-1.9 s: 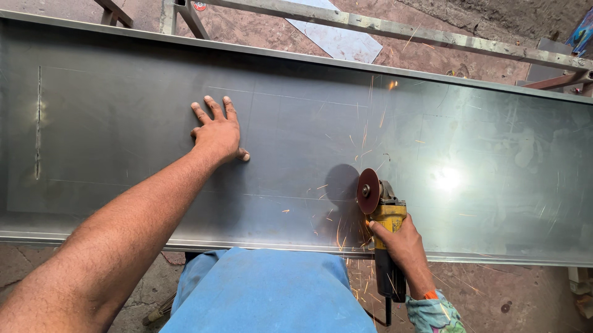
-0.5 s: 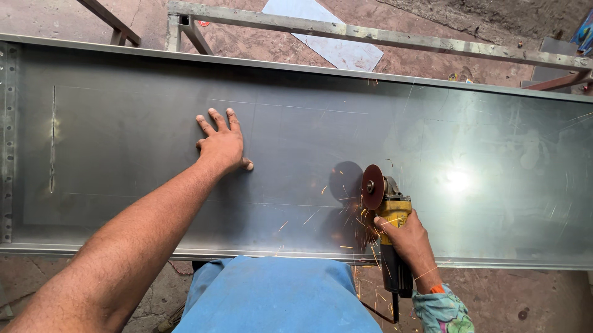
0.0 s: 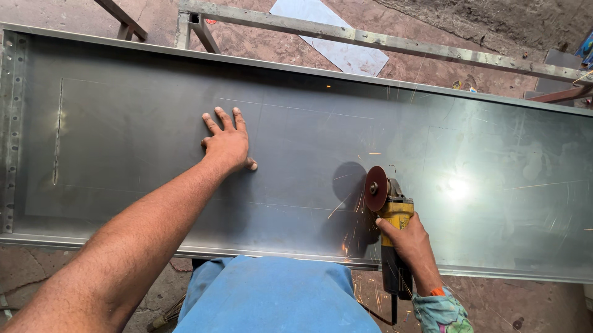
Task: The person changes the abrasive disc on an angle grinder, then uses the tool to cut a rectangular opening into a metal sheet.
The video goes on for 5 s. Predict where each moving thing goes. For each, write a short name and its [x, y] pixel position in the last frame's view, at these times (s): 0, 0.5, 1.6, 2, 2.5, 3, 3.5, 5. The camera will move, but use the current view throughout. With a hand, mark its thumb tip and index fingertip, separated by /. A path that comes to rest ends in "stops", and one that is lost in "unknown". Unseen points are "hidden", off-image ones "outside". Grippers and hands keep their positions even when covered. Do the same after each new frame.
yellow and black angle grinder: [396, 220] [396, 215] [396, 208] [396, 207] [397, 202] [400, 200] [400, 195] [402, 185]
right hand: [380, 221]/[400, 217] [380, 216]/[399, 213] [381, 210]/[402, 207] [380, 208]/[402, 205] [382, 203]/[402, 202] [384, 201]/[403, 199] [384, 197]/[404, 194] [385, 185]/[407, 184]

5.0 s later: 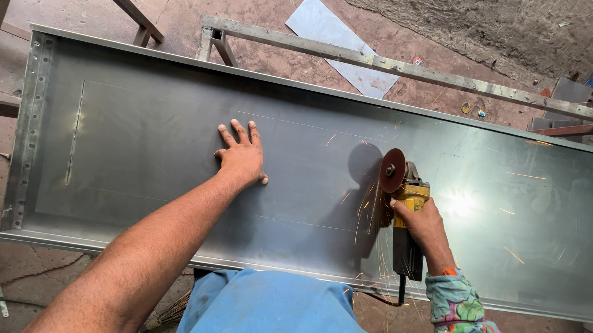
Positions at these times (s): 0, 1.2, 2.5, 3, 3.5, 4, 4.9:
yellow and black angle grinder: [410, 203] [410, 197] [411, 185] [421, 204] [450, 280] [478, 310] [454, 272]
right hand: [393, 203]/[414, 203] [394, 196]/[413, 195] [396, 186]/[414, 185] [409, 200]/[419, 195] [444, 278]/[446, 265] [473, 303]/[480, 292] [440, 271]/[452, 259]

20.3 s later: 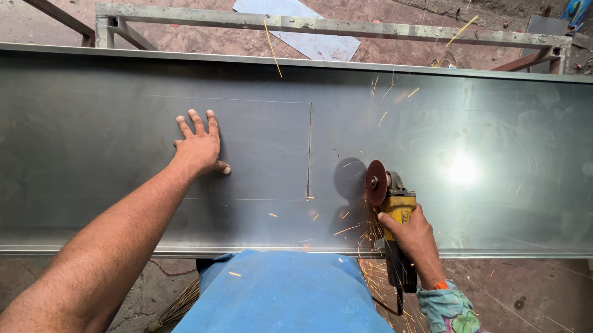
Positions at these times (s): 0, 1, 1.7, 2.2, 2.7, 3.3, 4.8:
yellow and black angle grinder: [397, 214] [396, 210] [395, 206] [395, 204] [396, 200] [396, 195] [397, 186]
right hand: [381, 216]/[403, 210] [381, 213]/[400, 209] [379, 207]/[399, 201] [379, 206]/[401, 201] [380, 201]/[402, 197] [380, 196]/[403, 193] [380, 187]/[404, 185]

